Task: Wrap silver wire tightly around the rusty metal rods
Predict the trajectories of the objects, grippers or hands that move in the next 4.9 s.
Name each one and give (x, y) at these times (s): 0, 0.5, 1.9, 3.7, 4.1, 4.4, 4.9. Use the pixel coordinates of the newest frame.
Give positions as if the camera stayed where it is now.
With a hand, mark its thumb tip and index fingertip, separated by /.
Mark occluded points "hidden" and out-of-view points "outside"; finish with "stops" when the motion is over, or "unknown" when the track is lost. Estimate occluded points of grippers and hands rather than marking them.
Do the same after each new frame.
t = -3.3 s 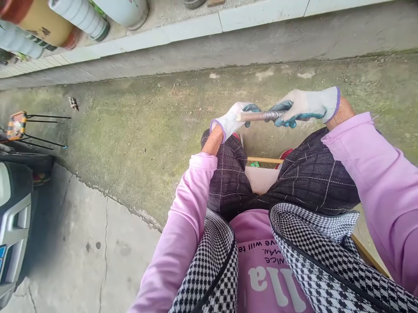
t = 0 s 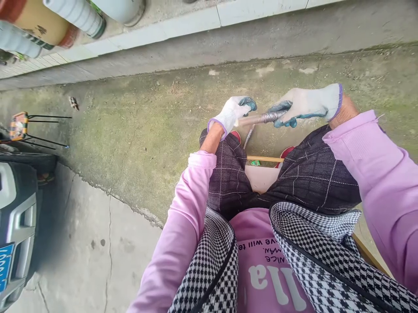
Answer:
rusty rod wrapped with silver wire: (268, 117) (266, 99) (267, 120) (268, 112) (263, 87) (273, 109) (268, 86)
rusty rod wrapped with silver wire: (249, 136) (247, 132) (244, 138) (254, 140) (256, 141) (247, 135) (244, 129)
left hand: (250, 109)/(253, 110) (254, 115)/(256, 114) (243, 108)/(248, 109) (256, 104)/(254, 105) (266, 110)/(263, 112) (254, 113)/(253, 114) (259, 115)/(258, 114)
right hand: (271, 125)/(270, 119) (269, 108)/(273, 102) (272, 125)/(273, 124) (272, 120)/(268, 117) (266, 102)/(270, 96) (278, 112)/(279, 111) (266, 103)/(264, 98)

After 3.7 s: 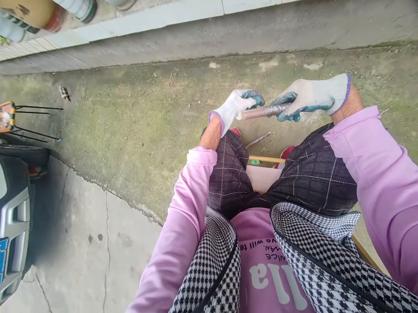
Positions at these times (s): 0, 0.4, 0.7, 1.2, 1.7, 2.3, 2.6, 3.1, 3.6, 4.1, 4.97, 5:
rusty rod wrapped with silver wire: (273, 110) (270, 84) (278, 108) (276, 83) (272, 102) (271, 88) (269, 97) (279, 102) (268, 99) (273, 114) (275, 122) (274, 120)
rusty rod wrapped with silver wire: (259, 140) (261, 141) (250, 134) (247, 128) (250, 128) (253, 128) (259, 136) (262, 136) (265, 136) hidden hidden hidden
left hand: (261, 102)/(259, 103) (271, 108)/(268, 110) (259, 111)/(257, 112) (263, 113)/(263, 112) (251, 108)/(253, 110) (260, 113)/(265, 114) (253, 112)/(259, 112) (265, 108)/(260, 110) (265, 112)/(261, 114) (257, 110)/(257, 111) (259, 110)/(257, 110) (261, 111)/(258, 110)
right hand: (278, 119)/(273, 116) (272, 100)/(277, 94) (283, 110)/(285, 110) (272, 102)/(270, 95) (279, 109)/(279, 109) (271, 104)/(274, 98) (275, 105)/(278, 102) (276, 117)/(275, 111) (273, 109)/(277, 103) (273, 126)/(274, 121) (281, 128)/(280, 126) (279, 127)/(278, 125)

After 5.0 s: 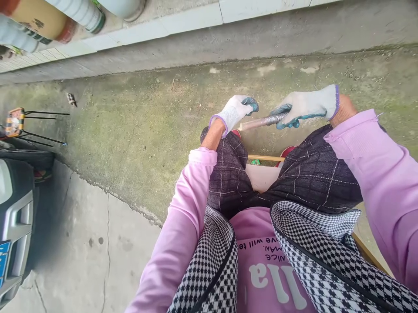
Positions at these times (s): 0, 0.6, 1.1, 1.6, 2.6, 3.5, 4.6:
rusty rod wrapped with silver wire: (271, 120) (272, 102) (273, 95) (269, 107) hidden (276, 113) (274, 116)
rusty rod wrapped with silver wire: hidden (264, 137) (274, 126) (271, 125) (269, 128) (264, 131) (260, 136)
right hand: (276, 126)/(275, 124) (275, 109)/(275, 109) (273, 110)/(271, 105) (277, 113)/(279, 111) unknown

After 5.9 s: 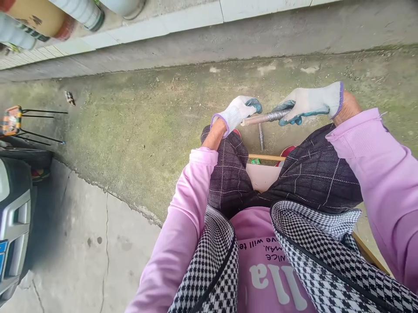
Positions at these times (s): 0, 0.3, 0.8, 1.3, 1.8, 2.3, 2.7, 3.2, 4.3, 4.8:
rusty rod wrapped with silver wire: (274, 116) (272, 111) (268, 91) (274, 115) (267, 87) (274, 116) (269, 92) (272, 102) stops
left hand: (253, 112)/(258, 113) (257, 113)/(260, 113) (269, 113)/(264, 116) (260, 111)/(259, 112) (256, 111)/(263, 115) (253, 112)/(259, 113) (260, 111)/(263, 113) (252, 110)/(257, 112) (263, 110)/(261, 114) (259, 114)/(263, 114)
right hand: (274, 128)/(278, 122) (274, 122)/(273, 118) (271, 99)/(275, 98) (273, 124)/(276, 119) (268, 99)/(272, 96) (273, 124)/(279, 122) (270, 107)/(270, 102) (280, 110)/(282, 109) (278, 110)/(281, 110) (271, 113)/(274, 110)

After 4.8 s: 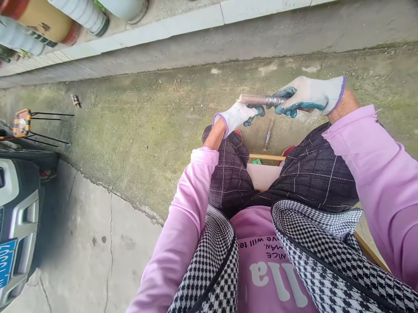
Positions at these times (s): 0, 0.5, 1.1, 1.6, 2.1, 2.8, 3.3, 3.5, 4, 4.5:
rusty rod wrapped with silver wire: (274, 101) (267, 103) (274, 110) (266, 95) (277, 107) (271, 105) (271, 95) (266, 91) (273, 109) (270, 92)
rusty rod wrapped with silver wire: (268, 135) (268, 132) (258, 131) (262, 135) (257, 136) (254, 138) (254, 140) (254, 139) (252, 141) (252, 142)
left hand: (259, 114)/(262, 114) (255, 115)/(259, 116) (257, 112)/(258, 114) (255, 114)/(263, 116) (256, 108)/(258, 109) (261, 102)/(256, 110) (265, 108)/(261, 113) (274, 107)/(265, 114) (263, 103)/(259, 111) (270, 104)/(265, 110)
right hand: (271, 113)/(273, 109) (272, 109)/(273, 110) (276, 119)/(274, 116) (272, 102)/(272, 102) (276, 120)/(274, 116) (279, 112)/(280, 111) (271, 111)/(270, 105) (268, 105)/(270, 99) (277, 118)/(280, 116) (270, 107)/(268, 102)

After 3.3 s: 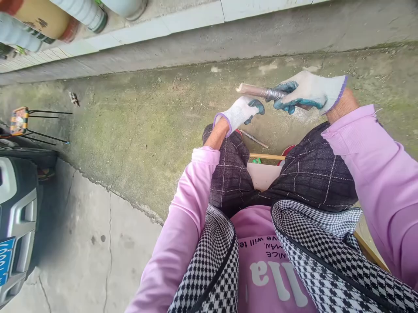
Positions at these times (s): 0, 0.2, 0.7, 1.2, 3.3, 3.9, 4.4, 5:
rusty rod wrapped with silver wire: (272, 94) (268, 90) (274, 108) (271, 91) (274, 111) (270, 100) (281, 101) (287, 56)
rusty rod wrapped with silver wire: (255, 139) (254, 139) (252, 140) (252, 142) (245, 139) stops
left hand: (266, 107)/(262, 112) (275, 106)/(266, 113) (264, 103)/(260, 110) (272, 103)/(266, 109) (254, 107)/(258, 108) (255, 110)/(257, 111) (264, 104)/(263, 104) (265, 71)/(269, 74)
right hand: (272, 110)/(272, 104) (269, 104)/(271, 98) (278, 117)/(280, 116) (271, 106)/(269, 101) (274, 115)/(274, 112) (277, 108)/(278, 107) (279, 114)/(277, 107) (288, 66)/(284, 64)

